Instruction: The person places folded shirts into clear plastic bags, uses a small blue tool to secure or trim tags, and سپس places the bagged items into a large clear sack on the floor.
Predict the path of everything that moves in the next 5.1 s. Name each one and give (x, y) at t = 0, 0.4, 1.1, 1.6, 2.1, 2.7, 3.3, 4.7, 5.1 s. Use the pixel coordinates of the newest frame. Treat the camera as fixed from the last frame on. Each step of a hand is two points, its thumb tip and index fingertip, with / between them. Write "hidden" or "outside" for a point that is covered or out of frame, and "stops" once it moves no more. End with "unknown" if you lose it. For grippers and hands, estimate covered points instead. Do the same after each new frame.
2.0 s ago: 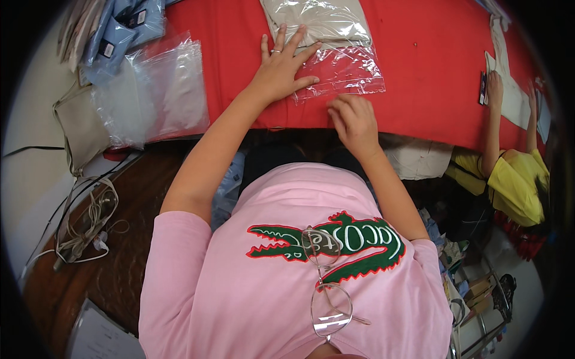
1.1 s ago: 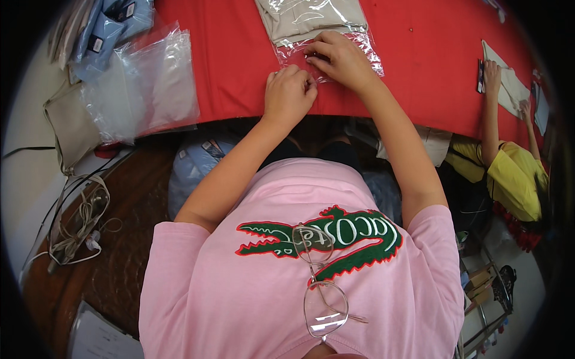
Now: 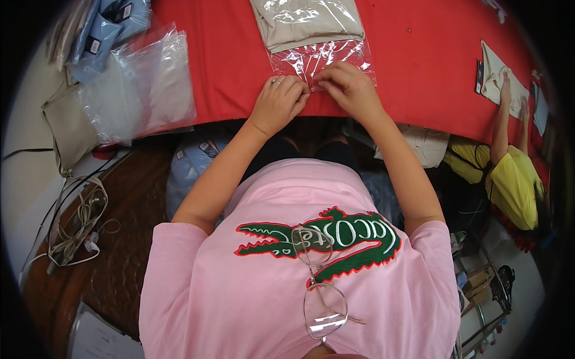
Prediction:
beige shirt in clear plastic bag: (309, 22) (308, 22) (310, 24) (307, 23) (306, 25) (305, 23) (297, 26) (298, 33) (293, 33)
left hand: (305, 95)/(303, 91) (304, 96)/(303, 91) (325, 68)/(330, 42) (333, 74)/(340, 43) (331, 73)/(340, 42) (321, 96)/(329, 60) (287, 115)/(297, 101) (319, 20)/outside (261, 125)/(285, 74)
right hand: (323, 81)/(322, 75) (319, 94)/(316, 87) (314, 99)/(312, 90) (313, 108)/(311, 96) (326, 113)/(328, 102) (360, 110)/(351, 94) (343, 114)/(329, 86) (340, 105)/(324, 83) (344, 100)/(324, 80)

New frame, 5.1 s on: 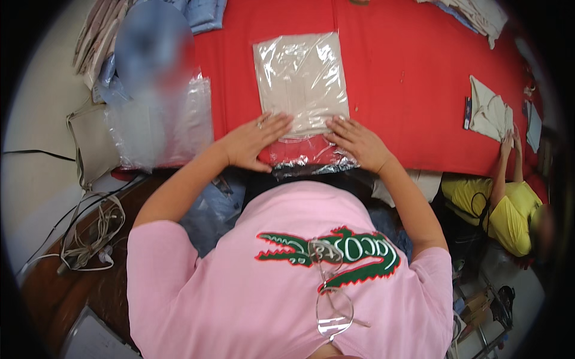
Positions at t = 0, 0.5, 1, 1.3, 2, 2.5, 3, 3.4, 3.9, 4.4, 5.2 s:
beige shirt in clear plastic bag: (302, 88) (299, 91) (296, 89) (298, 89) (300, 86) (298, 84) (298, 83) (298, 81) (303, 76) (301, 85) (303, 94)
left hand: (271, 169)/(293, 126) (289, 153)/(293, 142) (273, 109)/(281, 107) (272, 109)/(280, 104) (265, 102)/(262, 99) (307, 122)/(302, 92) (308, 83)/(304, 54) (308, 78)/(304, 52) (307, 78)/(302, 52) (282, 107)/(264, 104) (286, 88)/(272, 86)
right hand: (343, 149)/(326, 132) (345, 132)/(339, 125) (340, 92)/(335, 96) (341, 92)/(338, 95) (358, 95)/(365, 92) (314, 118)/(316, 91) (314, 80)/(316, 56) (313, 78)/(313, 54) (312, 77)/(311, 55) (346, 85)/(342, 80) (342, 92)/(344, 94)

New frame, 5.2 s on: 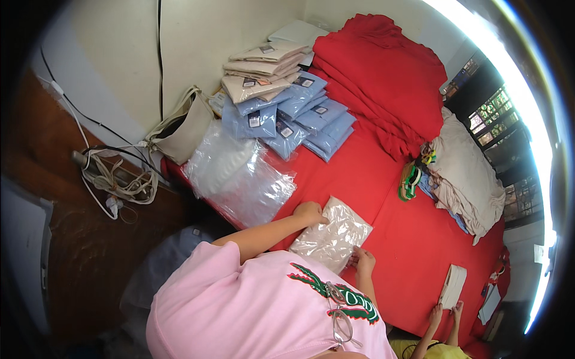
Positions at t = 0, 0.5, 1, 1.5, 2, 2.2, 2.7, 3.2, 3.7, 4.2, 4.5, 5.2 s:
beige shirt in clear plastic bag: (332, 235) (325, 195) (262, 61) hidden hidden hidden hidden hidden hidden hidden hidden hidden
folded beige shirt with hang tag: (453, 286) (453, 286) (453, 286) (453, 286) (453, 286) (453, 286) (453, 286) (453, 286) (453, 286) (413, 244) (402, 251) (356, 275)
empty clear plastic bag: hidden hidden hidden (227, 168) (227, 168) (223, 168) (226, 121) (414, 132) (405, 331) outside outside (384, 329)
left hand: (326, 225)/(318, 218) (332, 185)/(330, 182) (260, 58)/(264, 54) (256, 227)/(262, 210) (254, 212)/(257, 204) (250, 199)/(246, 185) (198, 170)/(198, 176) (192, 163)/(178, 155) (352, 224)/(350, 225) (411, 236)/(404, 230) (393, 243)/(391, 233) (349, 273)/(345, 256)
right hand: (355, 247)/(355, 249) (365, 247)/(359, 248) (367, 248)/(359, 250) (338, 229)/(337, 230) (262, 209)/(250, 187) (247, 183)/(235, 166) (236, 86)/(238, 91) (463, 148)/(461, 145) (432, 351)/(431, 347) outside outside (406, 324)/(406, 320)

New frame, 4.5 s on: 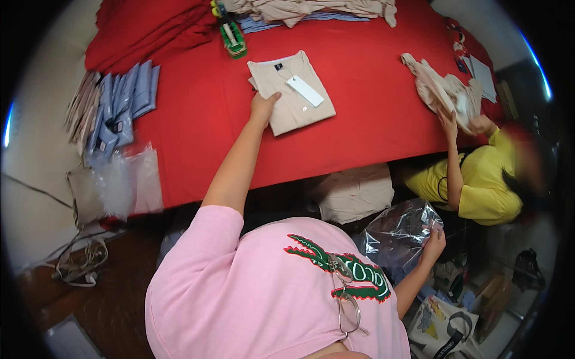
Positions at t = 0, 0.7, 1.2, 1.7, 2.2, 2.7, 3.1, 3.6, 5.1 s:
folded beige shirt with hang tag: (292, 92) (245, 158) stops
empty clear plastic bag: (400, 235) (357, 182) (342, 196) (235, 171) (248, 180) (175, 152) (163, 132) (179, 137) (179, 137)
left hand: (280, 95)/(273, 89) (251, 160)/(229, 151) (245, 167)/(241, 161) (234, 173)/(259, 176) (212, 173)/(221, 161) (162, 156)/(149, 149) (163, 131)/(148, 120) (222, 149)/(224, 141) (234, 153)/(230, 149)
right hand: (435, 226)/(432, 223) (380, 157)/(378, 153) (368, 175)/(365, 169) (279, 198)/(258, 177) (265, 227)/(254, 228) (229, 116)/(217, 99) (233, 7)/(236, 5) (269, 11)/(273, 10) (245, 159)/(252, 154)

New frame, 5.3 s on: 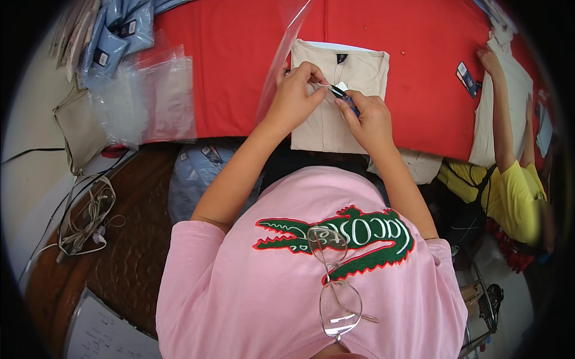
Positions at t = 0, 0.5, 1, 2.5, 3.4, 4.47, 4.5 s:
blue thread snips: (347, 99) (347, 96) (351, 92) (343, 95) (332, 90) (339, 96) (339, 96)
left hand: (324, 88)/(319, 80) (324, 89)/(320, 79) (325, 89)/(320, 78) (329, 93)/(322, 87) (323, 92)/(325, 88) stops
right hand: (338, 103)/(347, 98) (341, 101)/(345, 97) (344, 97)/(346, 98) (343, 102)/(338, 103) stops

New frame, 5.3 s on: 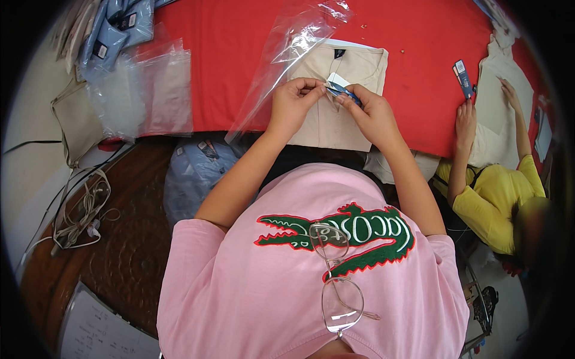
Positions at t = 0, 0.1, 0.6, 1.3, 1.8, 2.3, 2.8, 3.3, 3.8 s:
blue thread snips: (345, 92) (344, 91) (335, 88) (339, 87) (370, 81) (348, 95) (344, 96) (427, 61) (433, 43)
left hand: (324, 88)/(323, 84) (324, 88)/(323, 84) (323, 87)/(322, 84) (325, 90)/(324, 83) (329, 86)/(325, 76) (325, 89)/(320, 83) (324, 89)/(319, 84) (333, 116)/(337, 89) (304, 96)/(300, 66)
right hand: (340, 99)/(344, 97) (339, 98)/(342, 98) (338, 94)/(338, 100) (346, 89)/(341, 99) (361, 82)/(363, 79) (340, 98)/(347, 95) (337, 98)/(345, 94) (414, 51)/(407, 63) (428, 43)/(434, 35)

